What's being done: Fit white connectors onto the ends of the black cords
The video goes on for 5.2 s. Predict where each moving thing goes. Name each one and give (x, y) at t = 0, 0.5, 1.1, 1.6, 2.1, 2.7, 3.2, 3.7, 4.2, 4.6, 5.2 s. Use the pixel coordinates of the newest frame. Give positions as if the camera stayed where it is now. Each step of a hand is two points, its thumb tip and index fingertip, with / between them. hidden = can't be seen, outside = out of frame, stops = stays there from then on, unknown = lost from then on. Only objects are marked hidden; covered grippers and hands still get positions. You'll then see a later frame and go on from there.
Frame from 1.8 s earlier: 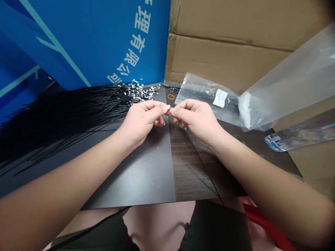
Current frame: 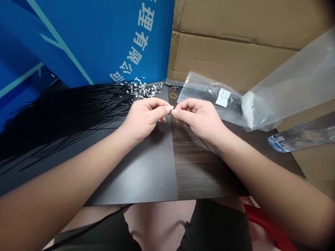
thin black cord: (214, 153) (205, 159) (169, 176) (169, 177) (168, 177) (150, 173) (154, 178) (154, 178) (154, 177) (154, 177) (157, 177)
left hand: (174, 109)/(171, 112) (170, 112)/(168, 114) (174, 113)/(172, 115) (174, 114)/(172, 118) (171, 113)/(169, 118) stops
right hand: (169, 113)/(177, 116) (173, 111)/(170, 109) (177, 109)/(174, 111) stops

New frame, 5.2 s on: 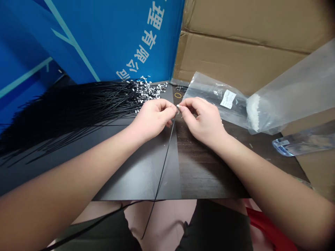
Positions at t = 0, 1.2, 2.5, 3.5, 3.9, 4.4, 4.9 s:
thin black cord: (162, 174) (161, 172) (156, 167) (146, 164) (138, 165) (139, 166) (147, 164)
left hand: (176, 112)/(174, 116) (175, 112)/(174, 117) (176, 112)/(174, 118) (181, 112)/(177, 117) (179, 111)/(176, 116) (180, 110)/(175, 116) (186, 112)/(178, 120)
right hand: (182, 109)/(180, 111) (184, 110)/(179, 112) (186, 110)/(178, 110) (185, 110)/(179, 110) (184, 108)/(179, 110) (185, 109)/(178, 110) (189, 103)/(185, 104)

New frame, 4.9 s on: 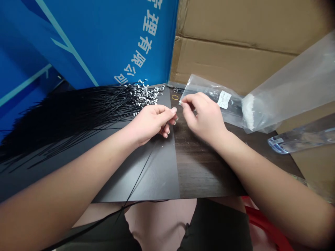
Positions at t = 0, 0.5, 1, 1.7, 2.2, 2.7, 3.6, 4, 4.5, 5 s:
small white connector: hidden hidden hidden (176, 109) hidden hidden (173, 99) (176, 103) stops
left hand: (181, 114)/(174, 122) (136, 77)/(131, 72) (182, 119)/(178, 124) (178, 108)/(177, 113) (175, 111)/(173, 114) (176, 112)/(174, 111) (177, 102)/(172, 102) (181, 103)/(176, 105) (183, 103)/(176, 107) (180, 99)/(172, 104)
right hand: (184, 106)/(180, 106) (219, 88)/(217, 91) (210, 119)/(211, 119) (176, 112)/(178, 112) (178, 91)/(179, 92) (176, 84)/(176, 86) (176, 96)/(182, 100) (178, 104)/(181, 103) (176, 110)/(177, 110) (178, 108)/(179, 107)

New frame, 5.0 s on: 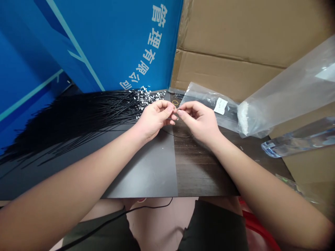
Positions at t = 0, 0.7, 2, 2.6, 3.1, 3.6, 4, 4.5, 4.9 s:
thin black cord: (184, 137) (186, 140) (186, 140) (184, 140) (175, 149) (174, 160) (174, 170) (181, 173) (186, 174)
small white connector: (175, 109) (176, 112) (176, 108) (173, 103) (176, 106) (166, 98) (167, 101) (171, 106) (173, 108)
left hand: (181, 106)/(173, 109) (183, 111)/(174, 109) (179, 106)/(176, 111) (176, 104)/(172, 109) (180, 107)/(175, 110) (167, 96)/(166, 102) (167, 100)/(166, 105) (173, 106)/(171, 109) (175, 109)/(174, 112)
right hand: (179, 113)/(179, 112) (175, 114)/(178, 115) (180, 110)/(175, 111) (181, 102)/(177, 114) (177, 115)/(176, 119) unknown

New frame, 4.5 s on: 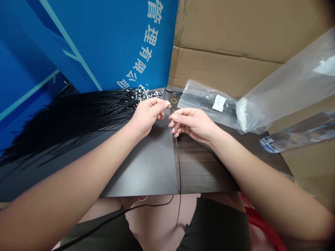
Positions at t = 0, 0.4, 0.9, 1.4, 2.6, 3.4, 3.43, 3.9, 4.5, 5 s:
thin black cord: (180, 171) (185, 172) (187, 170) (189, 170) (188, 165) (193, 163) stops
small white connector: (169, 104) (171, 106) (172, 108) (173, 108) (174, 112) stops
left hand: (170, 104)/(169, 107) (173, 107)/(172, 110) (175, 109)/(172, 113) (175, 110)/(173, 112) (175, 113)/(171, 116) stops

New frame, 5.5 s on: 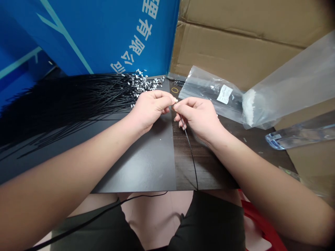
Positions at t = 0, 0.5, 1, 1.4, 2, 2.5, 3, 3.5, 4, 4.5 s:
thin black cord: (194, 160) (189, 159) (188, 165) (185, 163) (183, 164) (178, 165) (159, 166) (153, 166) (153, 167) (145, 163)
left hand: (174, 105)/(175, 104) (173, 101)/(171, 103) (177, 101)/(172, 107) (178, 103)/(177, 107) (175, 104)/(173, 109) (174, 105)/(174, 109) (174, 105)/(172, 108) (174, 104)/(172, 108) (181, 105)/(174, 109) (180, 104)/(174, 108)
right hand: (173, 108)/(176, 112) (173, 103)/(173, 108) (178, 103)/(172, 105) (182, 99)/(177, 101) (179, 101)/(175, 104) (181, 100)/(177, 102) (179, 101)/(176, 103) (179, 101)/(175, 104) (180, 99)/(177, 101) (180, 99)/(176, 101)

